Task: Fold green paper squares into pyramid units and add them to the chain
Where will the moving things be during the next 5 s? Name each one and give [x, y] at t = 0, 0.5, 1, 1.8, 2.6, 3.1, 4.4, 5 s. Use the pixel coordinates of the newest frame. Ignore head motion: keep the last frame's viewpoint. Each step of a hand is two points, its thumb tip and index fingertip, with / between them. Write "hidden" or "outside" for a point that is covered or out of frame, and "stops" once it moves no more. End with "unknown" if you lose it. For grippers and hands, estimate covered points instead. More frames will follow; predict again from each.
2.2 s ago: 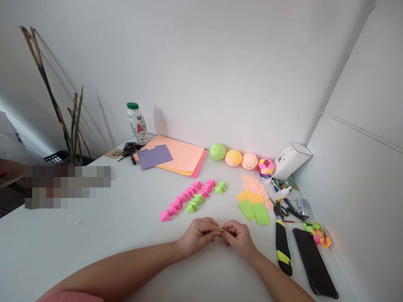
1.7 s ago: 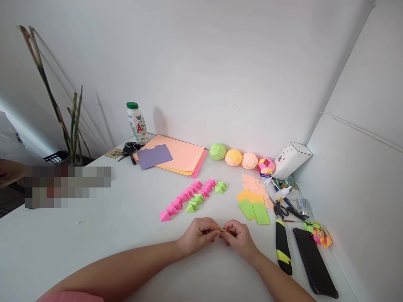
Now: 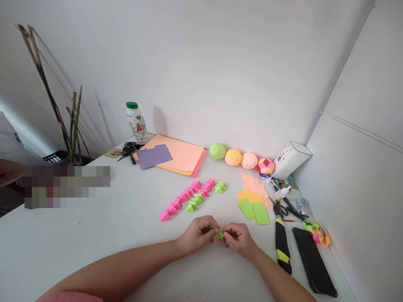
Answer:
green folded paper unit: [220, 235] [219, 236] [219, 237] [217, 234] [219, 237] [220, 226] [217, 231] [218, 231]
left hand: [221, 230]/[219, 235] [218, 233]/[219, 236] [217, 234]/[219, 237] [217, 231]/[216, 235] [221, 230]/[213, 236] [214, 214]/[207, 234] [221, 226]/[216, 233] [216, 232]/[224, 237]
right hand: [224, 234]/[224, 241] [225, 238]/[227, 240] [226, 238]/[228, 241] [221, 235]/[223, 239] [223, 234]/[224, 241] [227, 227]/[226, 233] [222, 238]/[216, 237] [221, 232]/[221, 238]

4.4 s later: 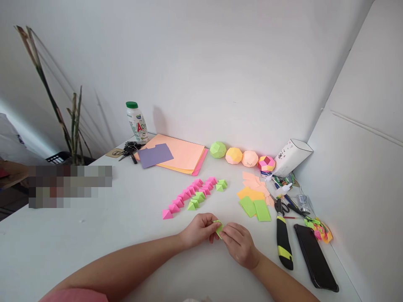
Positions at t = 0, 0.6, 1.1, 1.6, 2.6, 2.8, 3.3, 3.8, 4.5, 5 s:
left hand: [223, 223]/[218, 231] [218, 229]/[226, 234] [217, 232]/[225, 231] [217, 232]/[218, 237] [218, 231]/[218, 236] [220, 229]/[217, 235] [221, 225]/[216, 234] [220, 224]/[216, 233] [221, 222]/[221, 228] [221, 225]/[224, 229]
right hand: [224, 235]/[218, 234] [223, 230]/[223, 235] [221, 228]/[224, 227] [223, 226]/[227, 231] [224, 233]/[224, 234] [224, 232]/[224, 234] [224, 228]/[226, 230] [225, 228]/[227, 231] [225, 233]/[221, 237] [223, 233]/[219, 235]

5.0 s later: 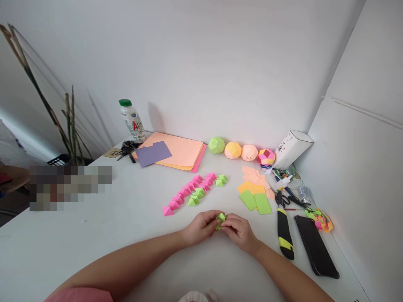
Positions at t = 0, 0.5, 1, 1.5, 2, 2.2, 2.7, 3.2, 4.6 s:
left hand: [222, 219]/[225, 223] [219, 226]/[227, 217] [219, 222]/[225, 212] [216, 228]/[225, 212] [219, 224]/[216, 230] [219, 226]/[216, 231] [216, 228]/[209, 227] [219, 228]/[211, 229] [221, 223]/[218, 224]
right hand: [224, 227]/[220, 229] [224, 224]/[226, 226] [224, 222]/[226, 228] [225, 222]/[229, 228] [224, 223]/[226, 226] [223, 227]/[225, 228] [228, 227]/[230, 228] [224, 228]/[226, 233] [226, 225]/[221, 228]

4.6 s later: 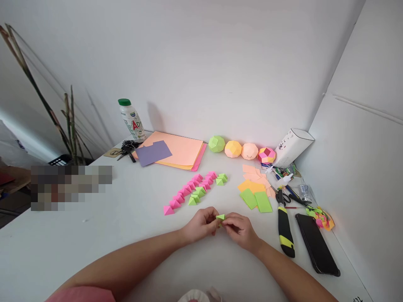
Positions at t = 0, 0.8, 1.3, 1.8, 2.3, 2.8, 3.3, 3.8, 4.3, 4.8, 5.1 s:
green folded paper unit: [220, 217] [223, 216] [222, 219] [225, 219] [225, 221] [227, 225] [225, 221] [224, 223] [228, 220] stops
left hand: [222, 222]/[218, 223] [224, 221]/[221, 225] [221, 222]/[222, 227] [219, 227]/[219, 229] [219, 226]/[218, 229] [217, 230]/[214, 232] [218, 228]/[216, 229] [217, 231]/[215, 230] [217, 226]/[215, 225] [221, 221]/[216, 220] [221, 217]/[220, 218]
right hand: [227, 224]/[222, 227] [226, 222]/[222, 224] [223, 224]/[225, 221] [224, 222]/[227, 225] [224, 224]/[227, 227] [228, 231]/[228, 231] [228, 230]/[229, 229] [228, 231]/[230, 231] [229, 229]/[231, 229] [226, 227]/[224, 214] [228, 221]/[222, 216]

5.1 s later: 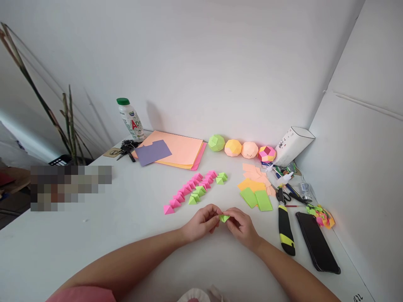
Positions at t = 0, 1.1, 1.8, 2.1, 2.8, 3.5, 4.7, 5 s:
green folded paper unit: [225, 218] [224, 209] [219, 182] stops
green paper square: [264, 200] [264, 200] [264, 200] [264, 200] [261, 197] [216, 213] stops
left hand: [221, 216]/[220, 217] [217, 216]/[219, 207] [228, 275]/[237, 236] [228, 275]/[237, 236] [226, 270]/[239, 237] [215, 202]/[223, 202] [221, 212]/[222, 207] [221, 212]/[222, 208]
right hand: [229, 220]/[222, 215] [230, 209]/[230, 214] [223, 183]/[223, 185] [228, 184]/[226, 185] [252, 201]/[249, 206] [226, 214]/[220, 212] [223, 213]/[222, 213] [223, 212]/[224, 219]

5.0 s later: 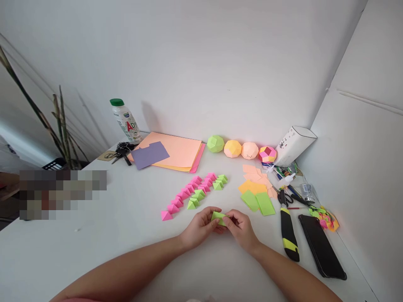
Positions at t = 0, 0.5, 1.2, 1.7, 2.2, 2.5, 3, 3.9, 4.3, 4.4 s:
green paper square: [219, 218] [220, 219] [220, 219] [221, 220] [220, 216] [221, 216] [221, 217] [220, 215] [225, 214] [225, 214]
left hand: [222, 218]/[223, 213] [224, 218]/[220, 223] [224, 218]/[219, 224] [226, 224]/[221, 229] [224, 220]/[218, 227] [224, 219]/[219, 227] [225, 221]/[219, 226] [224, 219]/[220, 223] [221, 219]/[215, 221] [219, 215]/[214, 218]

